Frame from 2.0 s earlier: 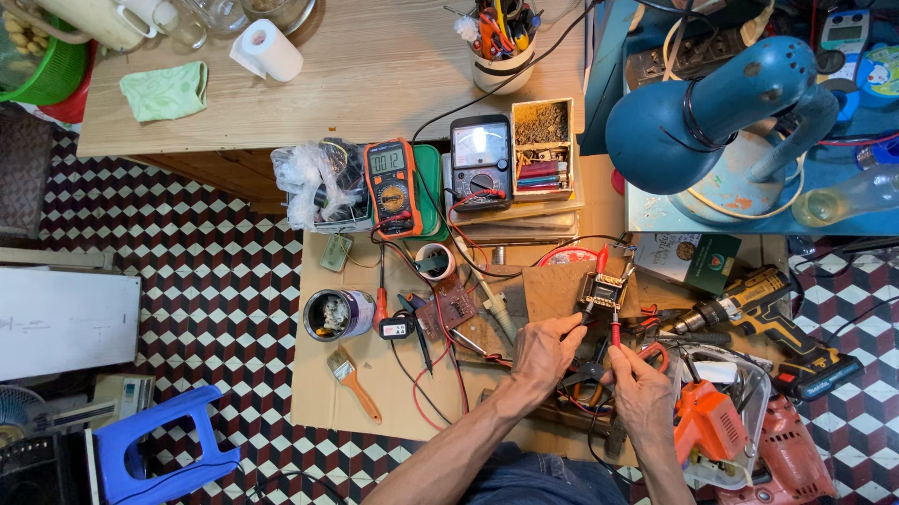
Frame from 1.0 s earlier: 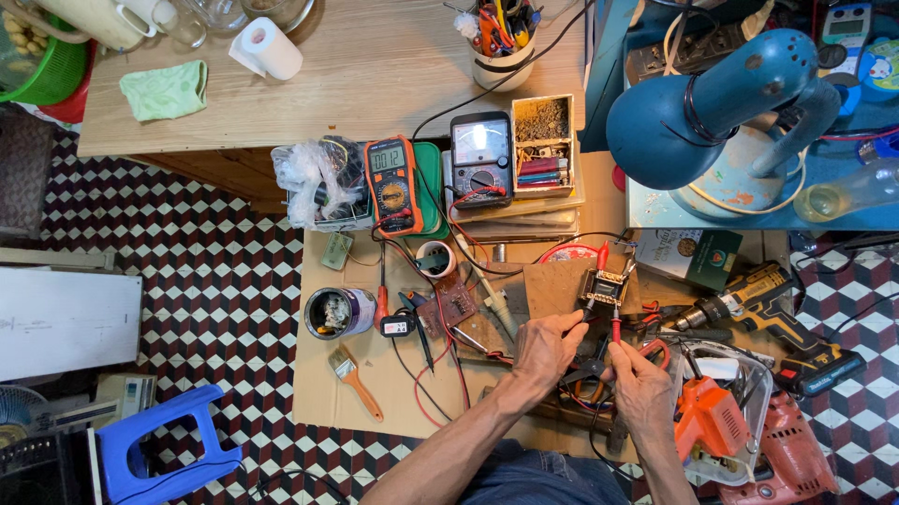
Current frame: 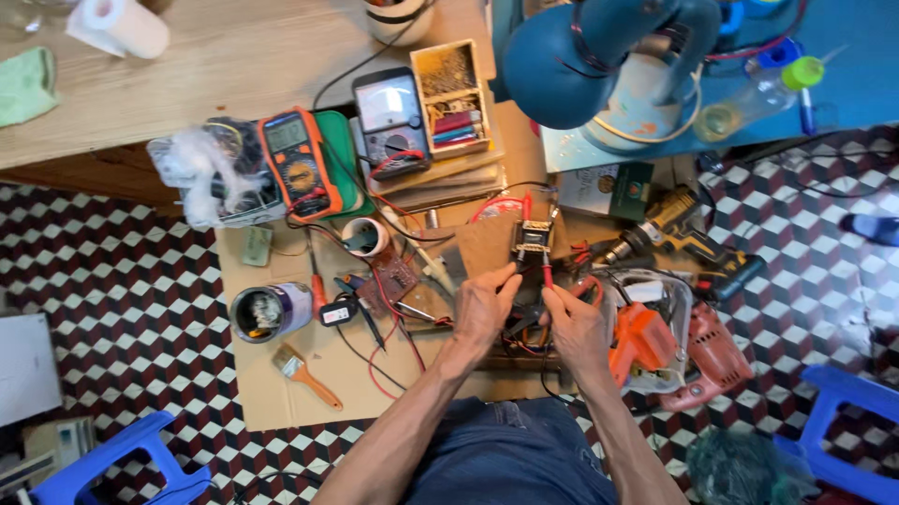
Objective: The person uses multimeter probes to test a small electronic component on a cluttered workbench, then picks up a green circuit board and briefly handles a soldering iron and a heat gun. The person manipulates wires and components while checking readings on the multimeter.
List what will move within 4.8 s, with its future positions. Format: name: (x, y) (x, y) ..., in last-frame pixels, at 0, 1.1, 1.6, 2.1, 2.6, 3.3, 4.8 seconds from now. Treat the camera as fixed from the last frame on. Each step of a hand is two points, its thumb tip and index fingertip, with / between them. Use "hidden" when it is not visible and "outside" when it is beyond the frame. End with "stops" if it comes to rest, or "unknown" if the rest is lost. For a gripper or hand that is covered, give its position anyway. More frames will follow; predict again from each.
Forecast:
red multimeter probe: (548, 276) (551, 277) (552, 277) (552, 276) (553, 273) (477, 310) hidden
black multimeter probe: (517, 267) (518, 265) (521, 266) (522, 266) (523, 263) (471, 304) hidden
left hand: (520, 278)/(512, 263) (520, 277)/(513, 263) (520, 279)/(513, 264) (522, 278)/(516, 264) (522, 276)/(515, 263) (476, 295)/(470, 294) outside
right hand: (548, 294)/(541, 293) (548, 291)/(542, 285) (549, 293)/(542, 288) (550, 292)/(543, 287) (551, 291)/(544, 287) (494, 317)/(493, 299) outside

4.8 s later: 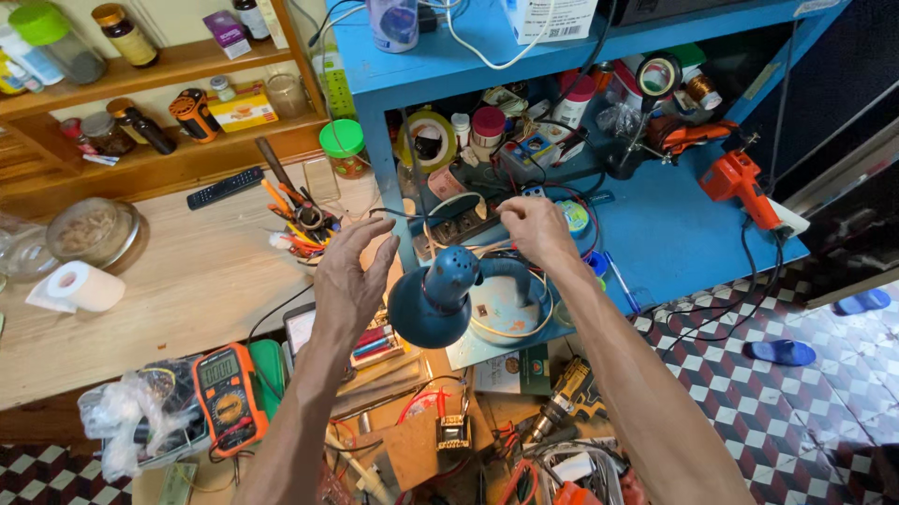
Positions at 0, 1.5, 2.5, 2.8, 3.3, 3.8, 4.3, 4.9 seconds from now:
black power cord with plug and alligator clips: (265, 317) (257, 323) (131, 370) (36, 473) (180, 456) outside (319, 490) (334, 488)
left hand: (395, 240)/(387, 223) (412, 285)/(415, 269) (311, 421)/(315, 402) outside (187, 439)/(188, 414) outside outside/(308, 502) outside
right hand: (506, 214)/(503, 210) (448, 243)/(450, 240) (244, 273)/(235, 253) (161, 438)/(136, 384) outside outside outside outside

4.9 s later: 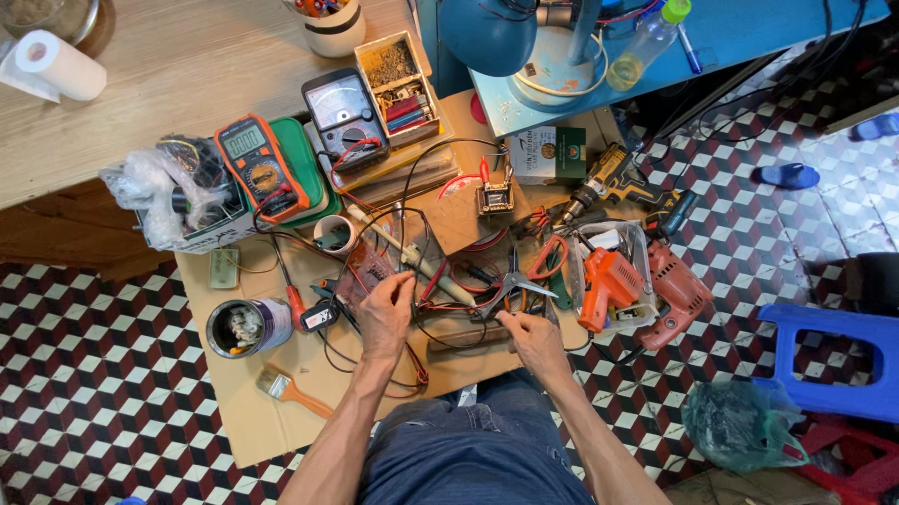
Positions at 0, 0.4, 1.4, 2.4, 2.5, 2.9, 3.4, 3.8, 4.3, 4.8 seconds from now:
small transformer: (494, 199) (494, 199) (494, 199) (494, 199) (494, 199) (493, 212) (492, 214) stops
left hand: (411, 282)/(403, 273) (441, 303)/(433, 286) (461, 258)/(440, 226) (517, 247)/(462, 240) (523, 225)/(466, 221) (513, 218)/(472, 213) (504, 228)/(473, 206) (502, 231)/(470, 211) stops
right hand: (503, 320)/(506, 333) (501, 322)/(498, 331) (522, 343)/(518, 330) (567, 253)/(559, 244) (571, 251)/(561, 247) (582, 254)/(572, 251) (576, 244)/(565, 244) (517, 193)/(519, 210) (504, 188)/(514, 202) (504, 192)/(512, 201)

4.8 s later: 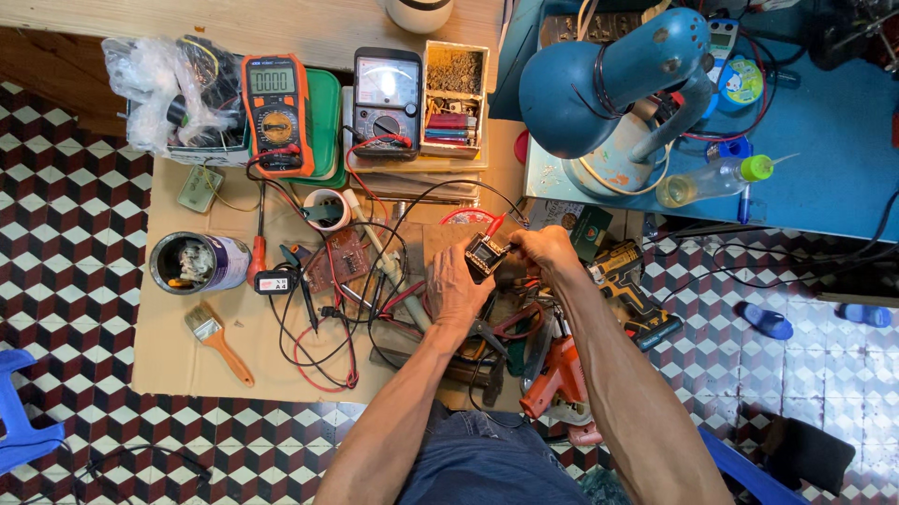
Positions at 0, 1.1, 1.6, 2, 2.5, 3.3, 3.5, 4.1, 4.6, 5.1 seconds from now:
right hand: (512, 235)/(516, 249) (513, 233)/(514, 247) (513, 235)/(514, 248) (516, 235)/(515, 245) (517, 236)/(515, 248) (517, 261)/(523, 244) (516, 263)/(519, 253) (525, 266)/(518, 257) (521, 254)/(521, 240) (514, 244)/(512, 236)

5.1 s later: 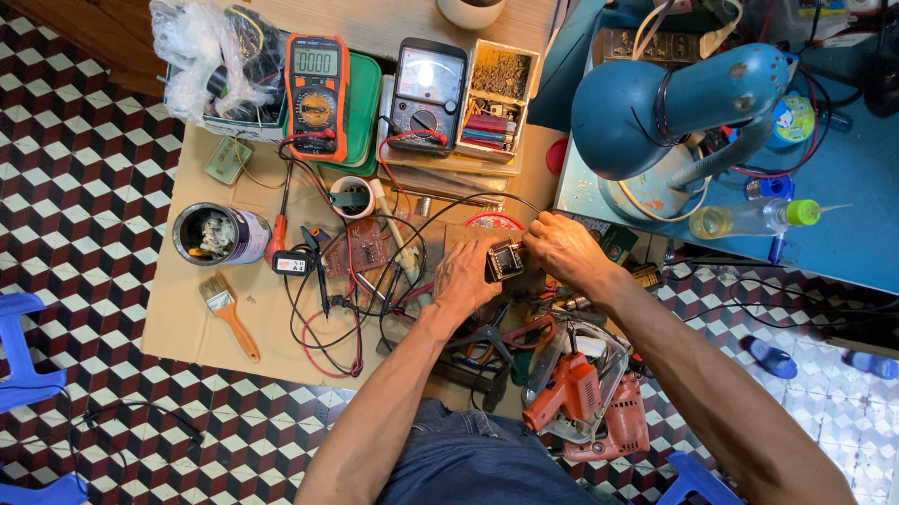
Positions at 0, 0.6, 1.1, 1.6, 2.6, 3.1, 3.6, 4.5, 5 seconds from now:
small transformer: (504, 261) (466, 276) (464, 306) (504, 325) (499, 320) (492, 325) (496, 322) (544, 329) (572, 349)
left hand: (498, 283)/(494, 239) (464, 283)/(471, 285) (446, 310)/(475, 312) (507, 362)/(498, 309) (494, 329)/(497, 323) (491, 330)/(491, 330) (495, 322)/(496, 322) (551, 358)/(539, 307) (564, 392)/(566, 345)
right hand: (534, 250)/(533, 241) (540, 270)/(544, 249) (509, 324)/(506, 297) (512, 357)/(524, 287) (516, 359)/(530, 313) (521, 326)/(509, 318) (523, 322)/(510, 317) (580, 330)/(556, 309) (594, 340)/(569, 323)

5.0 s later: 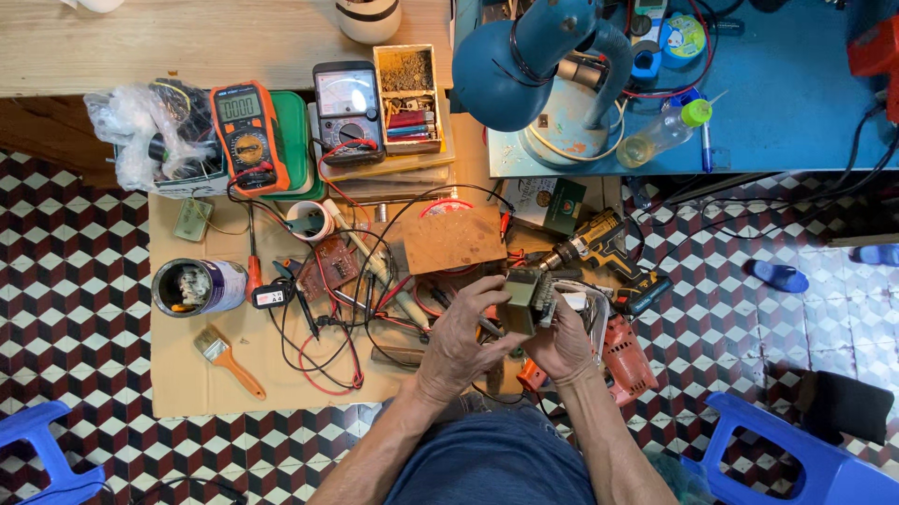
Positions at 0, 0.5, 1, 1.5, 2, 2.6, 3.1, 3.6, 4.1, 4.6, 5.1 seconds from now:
small transformer: (525, 299) (512, 297) (472, 228) (463, 184) (450, 182) (440, 193) (442, 195) (472, 217) (685, 227) (770, 101) (764, 91)
left hand: (520, 338)/(502, 292) (510, 331)/(498, 280) (454, 257)/(455, 213) (437, 200)/(446, 171) (431, 207)/(428, 167) (440, 214)/(421, 181) (441, 219)/(423, 187) (473, 239)/(449, 205) (700, 247)/(717, 185) (586, 262)/(564, 205) (495, 267)/(488, 242)
right hand: (552, 288)/(527, 279) (537, 280)/(512, 276) (493, 211)/(472, 207) (486, 174)/(470, 162) (475, 166)/(455, 166) (462, 184)/(450, 186) (459, 188)/(450, 184) (492, 234)/(484, 213) (690, 228)/(671, 219) (788, 80)/(776, 99) (787, 85)/(798, 95)

